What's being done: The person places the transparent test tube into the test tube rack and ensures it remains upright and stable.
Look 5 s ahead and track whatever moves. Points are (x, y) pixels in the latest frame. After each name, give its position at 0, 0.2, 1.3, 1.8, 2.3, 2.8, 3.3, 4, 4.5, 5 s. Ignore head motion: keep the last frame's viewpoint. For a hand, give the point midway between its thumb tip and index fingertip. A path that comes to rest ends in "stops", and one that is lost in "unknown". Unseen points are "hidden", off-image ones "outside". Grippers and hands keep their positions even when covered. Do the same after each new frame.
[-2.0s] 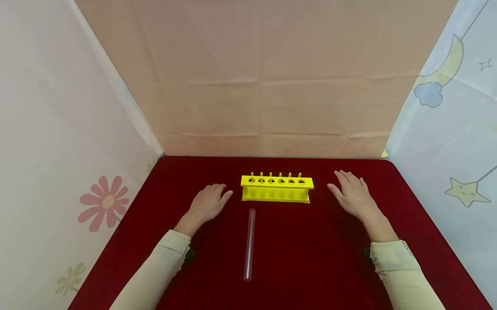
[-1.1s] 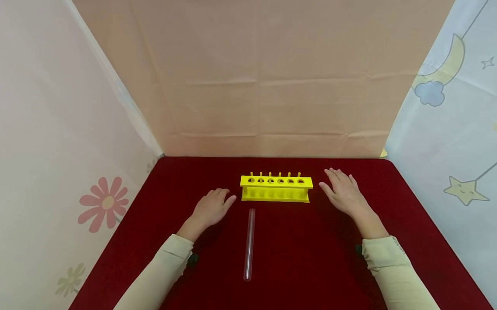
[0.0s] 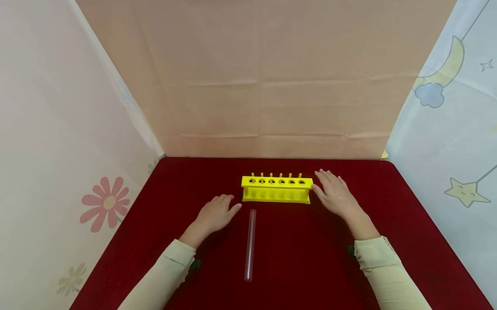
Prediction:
transparent test tube: (251, 245) (251, 245) (251, 245) (251, 245) (251, 245) (251, 245) (251, 244) (249, 244) (248, 240) (248, 236)
left hand: (239, 204) (240, 205) (249, 215) (251, 223) (252, 229) (255, 233) (257, 236) (256, 236) (259, 231) (259, 226)
right hand: (319, 180) (318, 181) (311, 183) stops

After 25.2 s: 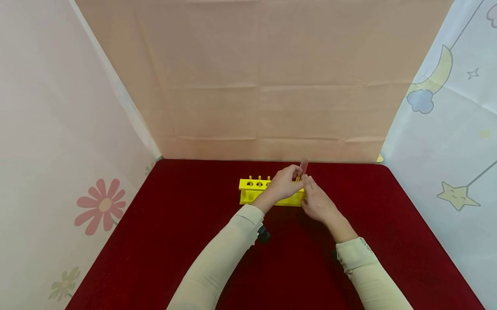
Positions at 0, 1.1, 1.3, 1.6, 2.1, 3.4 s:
left hand: (308, 177) (299, 177) (298, 178) (296, 178) (291, 178) unknown

